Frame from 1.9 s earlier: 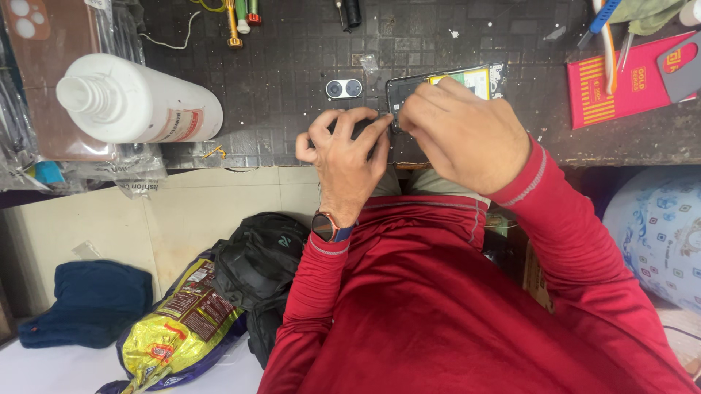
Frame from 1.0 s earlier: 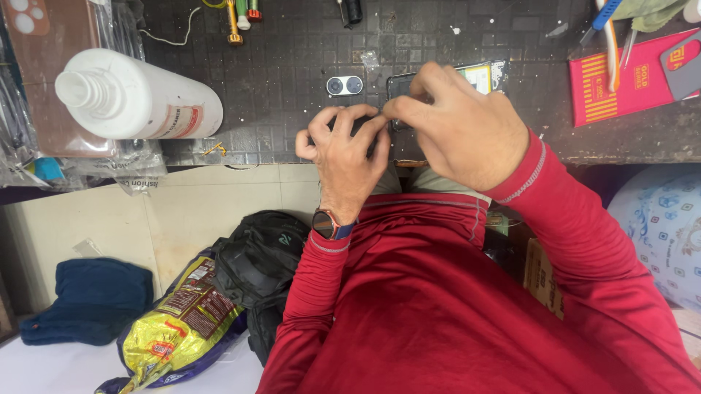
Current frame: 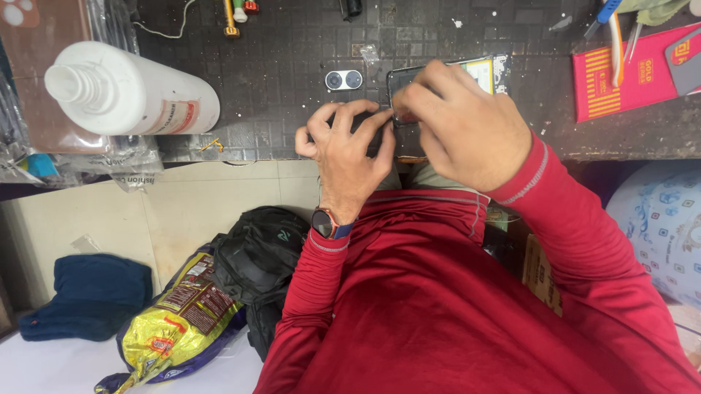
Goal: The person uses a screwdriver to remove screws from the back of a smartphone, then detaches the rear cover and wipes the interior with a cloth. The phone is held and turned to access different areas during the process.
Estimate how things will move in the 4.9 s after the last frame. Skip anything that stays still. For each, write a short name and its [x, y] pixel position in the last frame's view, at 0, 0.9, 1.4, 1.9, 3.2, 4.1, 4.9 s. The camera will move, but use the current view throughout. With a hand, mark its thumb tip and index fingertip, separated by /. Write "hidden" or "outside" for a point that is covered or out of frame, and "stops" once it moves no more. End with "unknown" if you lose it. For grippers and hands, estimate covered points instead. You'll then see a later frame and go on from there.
red precision screwdriver: [417, 99] [446, 76] [439, 80] [397, 95] [412, 97] [403, 101] [406, 106]
black inner cover plate with flap: [402, 83] [410, 97] [408, 96] [408, 96] [407, 97] [399, 93] [400, 94]
right hand: [420, 127]/[406, 107] [441, 82]/[465, 51] [419, 96]/[454, 55] [410, 100]/[401, 76] [416, 116]/[409, 84] [406, 119]/[411, 96] [414, 113]/[410, 98]

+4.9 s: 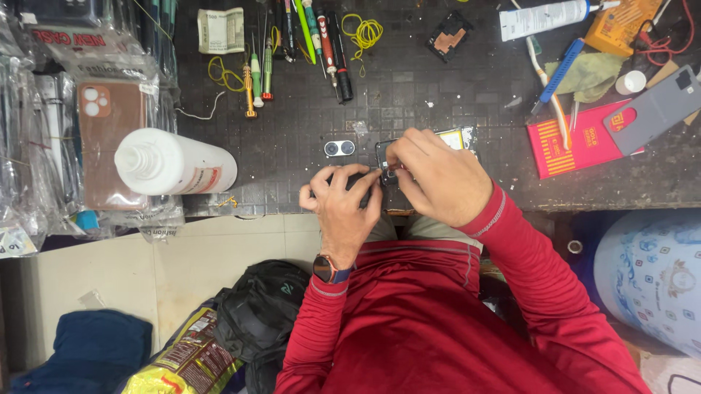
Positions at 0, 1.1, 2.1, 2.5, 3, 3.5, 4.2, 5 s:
red precision screwdriver: [394, 166] hidden [427, 137] [424, 138] [409, 147] [410, 147] [408, 146] [442, 132]
left hand: [375, 184]/[377, 174] [379, 183]/[378, 174] [371, 177]/[372, 164] [374, 178]/[372, 165] [375, 179]/[373, 166] [375, 178]/[374, 166] [375, 178]/[374, 167] [396, 179]/[384, 162]
right hand: [401, 172]/[397, 160] [394, 165]/[401, 151] [412, 147]/[443, 110] [409, 149]/[436, 113] [403, 155]/[414, 131] [406, 155]/[414, 128] [407, 154]/[403, 125] [436, 137]/[454, 98]

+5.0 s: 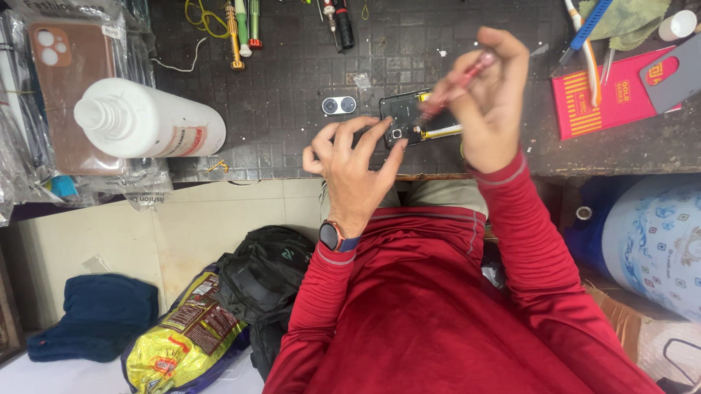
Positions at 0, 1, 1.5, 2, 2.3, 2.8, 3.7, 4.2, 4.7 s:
opened smartphone: [434, 115] [462, 76] [424, 126] [417, 143] [427, 154] [423, 159] stops
red precision screwdriver: [453, 88] [490, 59] [465, 108] [475, 119] [465, 133] [450, 138] [450, 127] [439, 152] [450, 149]
black inner cover plate with flap: [401, 119] [430, 63] [413, 82] [412, 102] [426, 110] [419, 116] stops
left hand: [401, 142]/[388, 123] [394, 148]/[381, 127] [436, 128]/[438, 79] [392, 124]/[438, 98] [393, 124]/[451, 117] [400, 134]/[441, 131] [387, 121]/[446, 121] [380, 124]/[441, 139] [410, 149]/[445, 157]
right hand: [446, 94]/[469, 48] [461, 99]/[489, 55] [432, 149]/[452, 102] [442, 148]/[453, 91] [435, 146]/[437, 120] [436, 155]/[433, 135] [449, 138]/[433, 97] [448, 157]/[431, 132] [442, 151]/[441, 129]

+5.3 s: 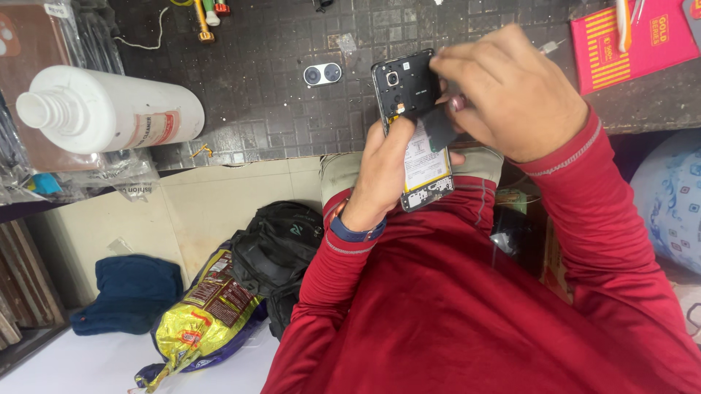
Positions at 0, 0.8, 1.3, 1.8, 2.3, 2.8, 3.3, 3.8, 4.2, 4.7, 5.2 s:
opened smartphone: [414, 130] [414, 129] [414, 130] [415, 133] [407, 128] [397, 135] [401, 140] [400, 136] [446, 123] [457, 145] [474, 187]
red precision screwdriver: [464, 98] [462, 115] [532, 68] [530, 72] [499, 89] [464, 54] [439, 28] [445, 21] stops
black inner cover plate with flap: [406, 83] [408, 82] [407, 81] [416, 86] [455, 31] [401, 15] [377, 26] stops
left hand: [408, 113]/[444, 99] [402, 110]/[442, 112] [407, 117]/[441, 117] [408, 114]/[445, 115] [411, 105]/[435, 81] [401, 119]/[424, 82] [394, 116]/[436, 88] [343, 109]/[430, 85] [435, 120]/[428, 91] [459, 154]/[439, 119] [473, 191]/[451, 146]
right hand: [457, 105]/[436, 61] [453, 109]/[445, 95] [454, 116]/[434, 94] [455, 121]/[439, 96] [497, 53]/[500, 40] [432, 48]/[424, 32] [449, 44]/outside [456, 42]/outside [434, 31]/outside [459, 44]/outside [457, 40]/[456, 4]

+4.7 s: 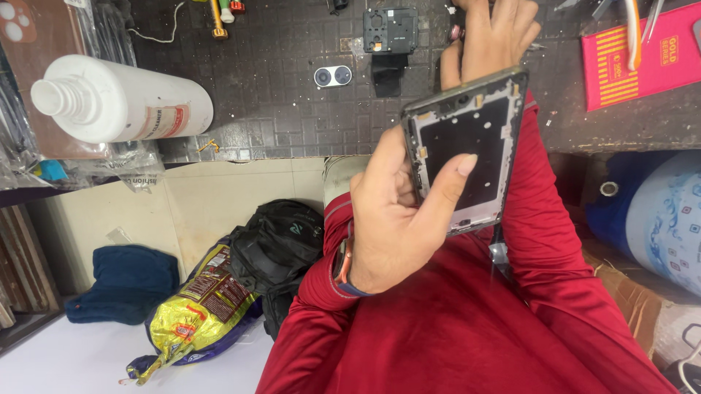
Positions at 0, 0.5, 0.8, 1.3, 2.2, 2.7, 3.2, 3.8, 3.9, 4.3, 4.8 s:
opened smartphone: [462, 153] [477, 196] [481, 204] [439, 196] [374, 190] [372, 192] [354, 175] [359, 180] [366, 174] [411, 122] [442, 163]
red precision screwdriver: [457, 33] [458, 33] [458, 32] [494, 39] stops
green cloth: hidden hidden hidden hidden outside outside outside outside outside outside [478, 111]
left hand: [464, 163]/[446, 127] [476, 201]/[457, 154] [476, 207]/[460, 161] [435, 168]/[427, 138] [358, 175]/[375, 137] [360, 177]/[381, 133] [344, 164]/[358, 118] [344, 168]/[362, 130] [355, 158]/[374, 128] [408, 108]/[424, 44] [440, 153]/[427, 87]
right hand: [468, 53]/[462, 8] [466, 50]/[467, 13] [468, 49]/[466, 17] [555, 31]/outside [498, 117]/[507, 111] [486, 122]/[491, 115] [528, 107]/[539, 95] outside outside outside [469, 115]/[476, 109]

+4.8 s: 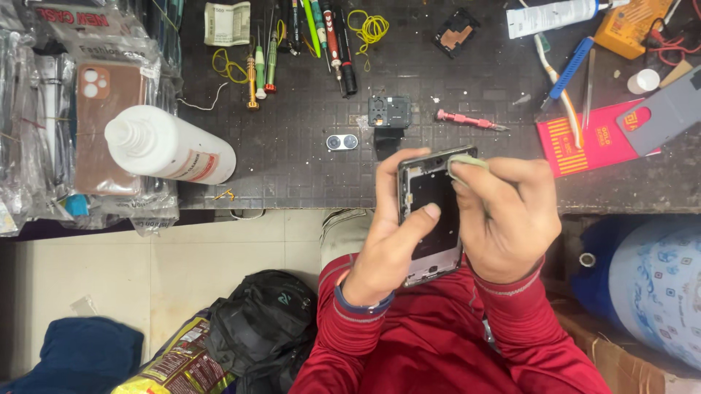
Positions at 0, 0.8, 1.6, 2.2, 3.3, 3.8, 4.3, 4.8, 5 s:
opened smartphone: [436, 216] [436, 228] [439, 239] [346, 198] [313, 190] [312, 187] [366, 193] [405, 201] [404, 201]
green cloth: [466, 166] [459, 196] [462, 201] [544, 160] [550, 139] stops
left hand: [434, 207]/[420, 151] [432, 225]/[421, 181] [437, 234]/[425, 204] [339, 186]/[334, 141] [280, 178]/[292, 133] [276, 176]/[292, 131] [323, 183]/[364, 139] [319, 178]/[411, 149] [314, 179]/[411, 149]
right hand: [457, 174]/[464, 165] [453, 190]/[453, 186] [442, 199]/[457, 197] [527, 153]/[532, 145] [598, 153]/[621, 135] [463, 188]/[470, 189] [525, 256]/[541, 240] [435, 343]/[414, 287] [444, 351]/[417, 302]

